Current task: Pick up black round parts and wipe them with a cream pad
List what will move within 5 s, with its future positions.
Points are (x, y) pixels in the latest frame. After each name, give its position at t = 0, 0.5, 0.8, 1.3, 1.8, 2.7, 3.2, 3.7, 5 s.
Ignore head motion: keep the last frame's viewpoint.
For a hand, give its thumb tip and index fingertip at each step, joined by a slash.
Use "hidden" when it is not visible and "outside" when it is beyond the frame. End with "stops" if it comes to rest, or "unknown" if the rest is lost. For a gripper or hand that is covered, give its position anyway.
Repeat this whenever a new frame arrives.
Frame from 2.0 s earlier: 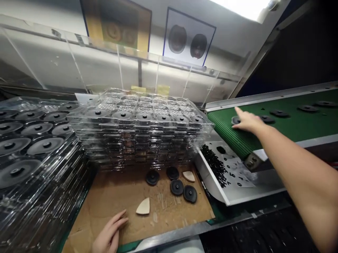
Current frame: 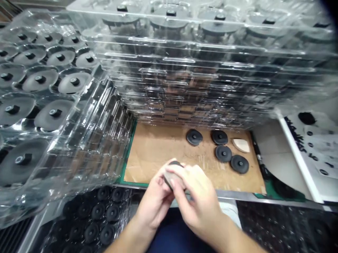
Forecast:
black round part: (173, 174) (205, 198) (205, 197) (205, 196) (185, 177) (192, 183) (199, 197) (200, 192) (191, 187)
cream wedge-shaped pad: (174, 180) (220, 198) (218, 186) (198, 172) (197, 168) (194, 201) (202, 184) (215, 197) (214, 207)
left hand: (174, 176)/(172, 159) (205, 215)/(200, 174) unknown
right hand: (180, 180)/(169, 171) (225, 204)/(210, 192) (228, 198)/(200, 196) (202, 169)/(194, 165) (198, 169)/(193, 163) (203, 191)/(190, 187) (212, 189)/(197, 183) (223, 196)/(210, 190) (213, 202)/(203, 205)

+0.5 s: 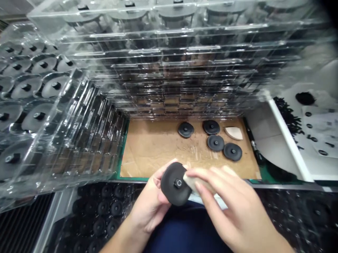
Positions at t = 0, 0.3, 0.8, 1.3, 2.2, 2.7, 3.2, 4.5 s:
black round part: (177, 183) (179, 183) (181, 182) (169, 168) (172, 172) (176, 184) (175, 179) (170, 175)
cream wedge-shaped pad: (192, 183) (187, 170) (188, 164) (187, 160) (166, 186) (173, 171) (188, 182) (190, 192)
right hand: (195, 187)/(182, 178) (190, 179)/(170, 181) (191, 160)/(184, 157) (187, 161)/(184, 156) (175, 177)/(161, 173) (180, 174)/(168, 169) (194, 180)/(183, 176) (189, 188)/(179, 190)

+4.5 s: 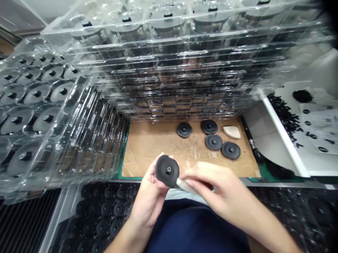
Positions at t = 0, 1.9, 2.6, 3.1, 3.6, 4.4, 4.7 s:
black round part: (167, 171) (175, 185) (172, 176) (176, 184) (170, 179) (161, 172) (163, 171)
cream wedge-shaped pad: (186, 186) (169, 167) (195, 171) (184, 174) (156, 173) (156, 190) (152, 188)
left hand: (172, 177)/(164, 154) (172, 188)/(182, 169) (162, 181)/(173, 158) (173, 188)/(183, 164) unknown
right hand: (184, 181)/(175, 184) (181, 167)/(165, 172) (192, 168)/(188, 163) (187, 176)/(169, 180) (177, 170)/(160, 173) (161, 185)/(148, 183) (166, 187)/(151, 181)

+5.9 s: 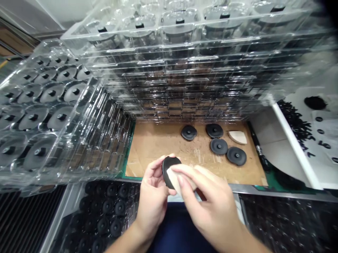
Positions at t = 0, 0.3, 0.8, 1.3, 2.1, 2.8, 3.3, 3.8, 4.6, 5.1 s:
black round part: (171, 171) (173, 178) (170, 178) (167, 179) (173, 184) (170, 185) (179, 196) (176, 191) (171, 183) (169, 186)
cream wedge-shaped pad: (176, 179) (183, 182) (207, 190) (205, 197) (165, 200) (195, 188) (188, 183) (165, 171) (173, 172) (203, 224)
left hand: (180, 191)/(164, 159) (181, 192)/(162, 160) (178, 199)/(159, 162) (168, 207)/(155, 164) (174, 196)/(173, 165) (159, 189)/(175, 166) (185, 191)/(190, 188) unknown
right hand: (187, 180)/(175, 175) (193, 182)/(183, 174) (204, 182)/(195, 178) (202, 186)/(194, 185) (179, 205)/(161, 201) (194, 181)/(188, 177) (186, 182)/(170, 187) (186, 179)/(170, 176) (189, 182)/(172, 175) (201, 213)/(189, 208)

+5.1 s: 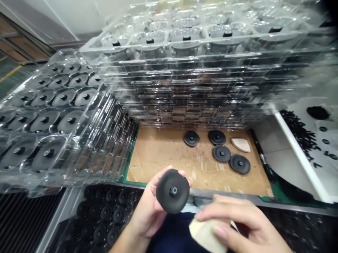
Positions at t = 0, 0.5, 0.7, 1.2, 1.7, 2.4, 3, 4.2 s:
black round part: (173, 191) (173, 189) (174, 187) (172, 193) (175, 194) (181, 194) (173, 188) (173, 174)
cream wedge-shaped pad: (207, 233) (204, 204) (207, 197) (167, 178) (163, 200) (214, 179) (187, 249) (196, 182)
left hand: (165, 206)/(171, 169) (163, 206)/(172, 168) (163, 201)/(171, 167) (171, 189)/(177, 168) unknown
right hand: (204, 221)/(192, 216) (203, 197)/(196, 191) (206, 191)/(199, 185) (175, 191)/(161, 181) (183, 187)/(168, 190) (210, 183)/(200, 173) (194, 227)/(178, 223) (198, 176)/(193, 173)

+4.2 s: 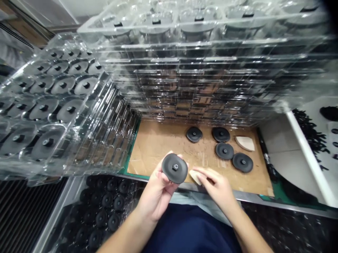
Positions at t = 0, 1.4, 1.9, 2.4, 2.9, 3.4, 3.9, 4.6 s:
black round part: (175, 168) (183, 204) (180, 196) (180, 185) (177, 183) (177, 183) (177, 184) (178, 201)
cream wedge-shaped pad: (196, 176) hidden (205, 170) (181, 165) (203, 169) (168, 197) (214, 187) (209, 190)
left hand: (170, 171)/(173, 154) (185, 196)/(197, 188) (183, 196)/(192, 180) (174, 198)/(181, 171) (173, 197)/(176, 162) unknown
right hand: (200, 171)/(194, 168) (191, 174)/(178, 176) (201, 175)/(196, 167) (192, 169)/(178, 167) (199, 170)/(192, 162) (184, 195)/(169, 185) (212, 184)/(206, 176) (203, 184)/(196, 178)

